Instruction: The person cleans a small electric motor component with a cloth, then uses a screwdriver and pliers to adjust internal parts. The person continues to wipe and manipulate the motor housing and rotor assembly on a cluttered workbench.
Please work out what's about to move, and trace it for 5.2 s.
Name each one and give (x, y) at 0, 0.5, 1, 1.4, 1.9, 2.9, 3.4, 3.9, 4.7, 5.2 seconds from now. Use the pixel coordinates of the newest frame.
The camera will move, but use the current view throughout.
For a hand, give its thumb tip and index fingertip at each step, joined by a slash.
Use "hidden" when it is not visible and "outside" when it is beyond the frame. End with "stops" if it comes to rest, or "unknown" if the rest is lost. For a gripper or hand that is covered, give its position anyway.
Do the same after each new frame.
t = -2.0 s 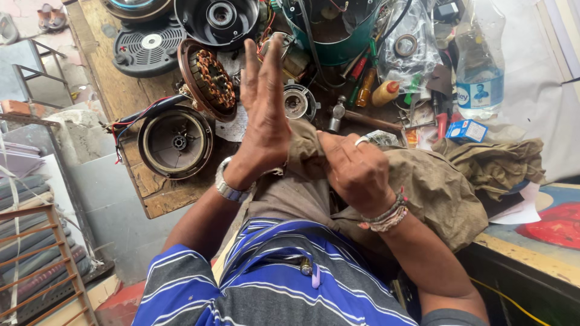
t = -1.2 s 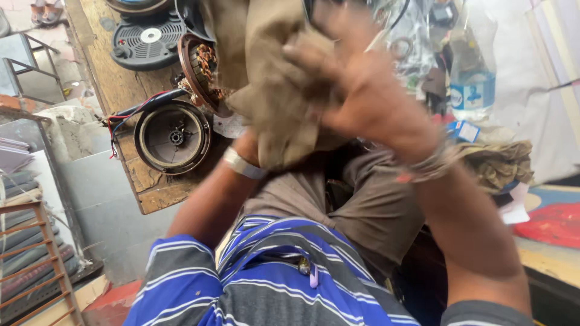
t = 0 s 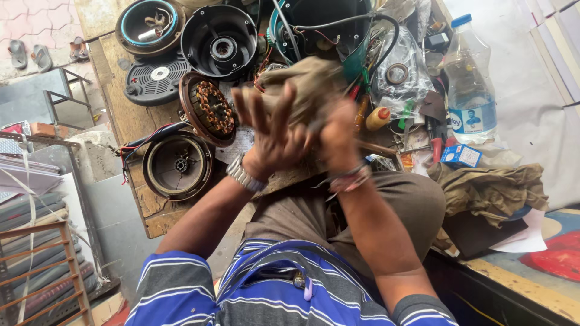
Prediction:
khaki wiping cloth: (304, 89) (282, 78) (296, 80) (303, 84) (298, 72) (229, 102) (319, 141) (291, 119) (300, 88) (294, 107)
left hand: (316, 125)/(302, 136) (289, 114)/(283, 113) (304, 114)/(304, 112) (310, 122)/(323, 141) (278, 79)/(284, 51) (180, 96)/(184, 75) (299, 143)/(323, 131) (310, 112)/(324, 104) (271, 93)/(290, 87) (282, 135)/(293, 128)
right hand: (350, 82)/(338, 65) (301, 118)/(303, 97) (309, 116)/(310, 101) (321, 106)/(330, 95) (300, 116)/(304, 77) (309, 186)/(315, 163) (315, 122)/(319, 112) (297, 152)/(315, 94) (296, 134)/(281, 104) (295, 133)/(281, 102)

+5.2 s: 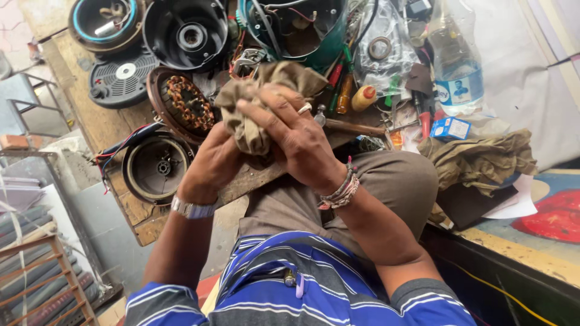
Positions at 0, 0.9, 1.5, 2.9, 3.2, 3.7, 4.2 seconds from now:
khaki wiping cloth: (258, 104) (507, 180) (505, 185) stops
red and green screwdriver: (335, 74) (335, 74) (338, 66) (357, 132) (332, 142) (344, 137) (335, 132)
left hand: (253, 133)/(264, 124) (269, 152)/(270, 118) (274, 164)/(268, 147) (286, 131)/(232, 101) (282, 133)/(232, 99) (279, 134)/(239, 97) (337, 160)/(331, 115)
right hand: (267, 129)/(245, 98) (500, 188)/(527, 159) (327, 86)/(330, 80) (397, 154)/(402, 143) (367, 153)/(373, 144) (375, 143)/(380, 135) (358, 140)/(371, 126)

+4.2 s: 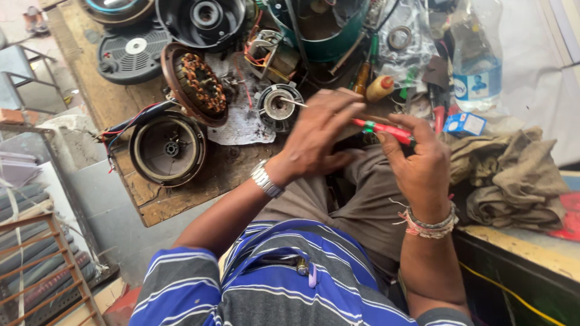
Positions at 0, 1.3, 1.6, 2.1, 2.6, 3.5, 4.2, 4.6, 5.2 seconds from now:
red and green screwdriver: (361, 123) (360, 122) (366, 125) (363, 129) (361, 125) (358, 134) (370, 129) (371, 129) (368, 125)
red-handled pliers: (440, 110) (440, 110) (445, 118) (440, 114) (518, 72) (468, 153) (476, 139) (472, 135) (528, 174)
left hand: (354, 154)/(355, 107) (387, 142)/(388, 121) (385, 147)/(390, 125) (383, 150)/(388, 129) (380, 142)/(390, 124) (372, 148)/(382, 125) (336, 128)/(355, 107) (337, 129)/(349, 114) (333, 127)/(343, 112)
right hand: (379, 135)/(393, 121) (358, 118)/(360, 111) (444, 117)/(458, 117) (437, 122)/(458, 107) (509, 95)/(517, 99) (418, 157)/(442, 158) (422, 144)/(451, 151) (424, 138)/(449, 142) (491, 175)/(536, 164)

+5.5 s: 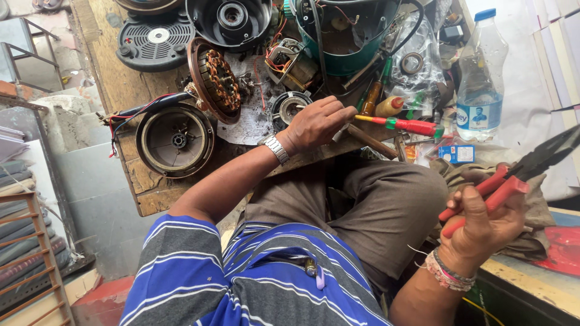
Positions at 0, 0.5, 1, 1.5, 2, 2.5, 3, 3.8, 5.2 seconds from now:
red and green screwdriver: (379, 120) (374, 119) (380, 120) (366, 119) (370, 114) (369, 114) (297, 93) (383, 165) (376, 128)
red-handled pliers: (512, 179) (455, 181) (480, 166) (468, 167) (455, 182) (474, 165) (465, 167) (464, 168) (422, 164)
small round metal motor end cover: (293, 110) (293, 110) (293, 110) (293, 110) (293, 110) (293, 110) (281, 104) (289, 103) (289, 103)
left hand: (345, 124)/(355, 110) (336, 122)/(344, 112) (344, 123)/(349, 114) (333, 122)/(342, 108) (333, 115)/(339, 104) (343, 122)/(338, 109) (289, 116)/(265, 103) (357, 154)/(355, 146) (346, 123)/(347, 117)
right hand: (471, 185)/(493, 174) (418, 177)/(441, 163) (432, 172)/(454, 158) (421, 173)/(443, 159) (394, 175)/(408, 162) (424, 172)/(450, 158) (416, 172)/(439, 159) (417, 172)/(440, 156) (426, 191)/(443, 181)

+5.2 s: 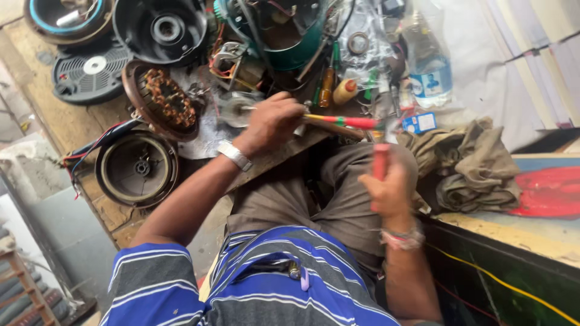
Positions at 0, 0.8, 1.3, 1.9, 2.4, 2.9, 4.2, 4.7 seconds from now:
red and green screwdriver: (330, 120) (325, 120) (321, 119) (319, 116) (316, 121) (253, 114) (275, 120) (327, 136)
red-handled pliers: (381, 145) (422, 146) (417, 149) (481, 220) (420, 149) (419, 153) (417, 153) (411, 154)
small round metal motor end cover: (239, 110) (239, 110) (239, 110) (239, 110) (239, 110) (223, 118) (239, 119) (226, 119)
left hand: (301, 121)/(300, 115) (302, 124)/(296, 115) (297, 123)/(289, 115) (290, 123)/(284, 112) (295, 136)/(285, 124) (232, 129)/(216, 124) (255, 123)/(235, 118) (297, 139)/(299, 125)
right hand: (390, 170)/(403, 156) (383, 166)/(400, 143) (378, 168)/(397, 145) (410, 175)/(417, 158) (377, 168)/(396, 145) (376, 172)/(397, 146) (373, 173)/(390, 148) (372, 171)/(388, 148)

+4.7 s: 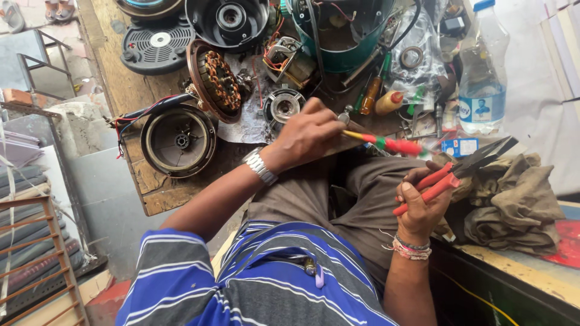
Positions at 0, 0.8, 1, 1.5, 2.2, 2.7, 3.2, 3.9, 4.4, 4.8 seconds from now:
red and green screwdriver: (370, 139) (371, 120) (373, 118) (364, 108) (361, 110) (365, 95) (347, 92) (276, 72) (302, 111) (378, 143)
red-handled pliers: (453, 174) (452, 173) (450, 172) (412, 151) (464, 158) (464, 152) (410, 151) (457, 128) stops
small round metal motor end cover: (285, 108) (285, 108) (285, 108) (285, 108) (285, 108) (285, 108) (285, 108) (273, 101) (291, 123) (288, 119)
left hand: (338, 136)/(344, 123) (344, 122)/(346, 110) (345, 122)/(346, 110) (340, 112)/(339, 102) (335, 112)/(334, 103) (336, 103)/(336, 94) (327, 99)/(326, 92) (283, 114)/(256, 94) (297, 136)/(279, 119) (349, 142)/(360, 127)
right hand: (407, 184)/(429, 163) (405, 184)/(431, 164) (404, 185)/(428, 162) (398, 173)/(415, 154) (417, 171)/(446, 150) (428, 172)/(451, 150) (388, 159)/(406, 150) (421, 153)/(432, 129) (419, 153)/(430, 127) (430, 147)/(434, 126)

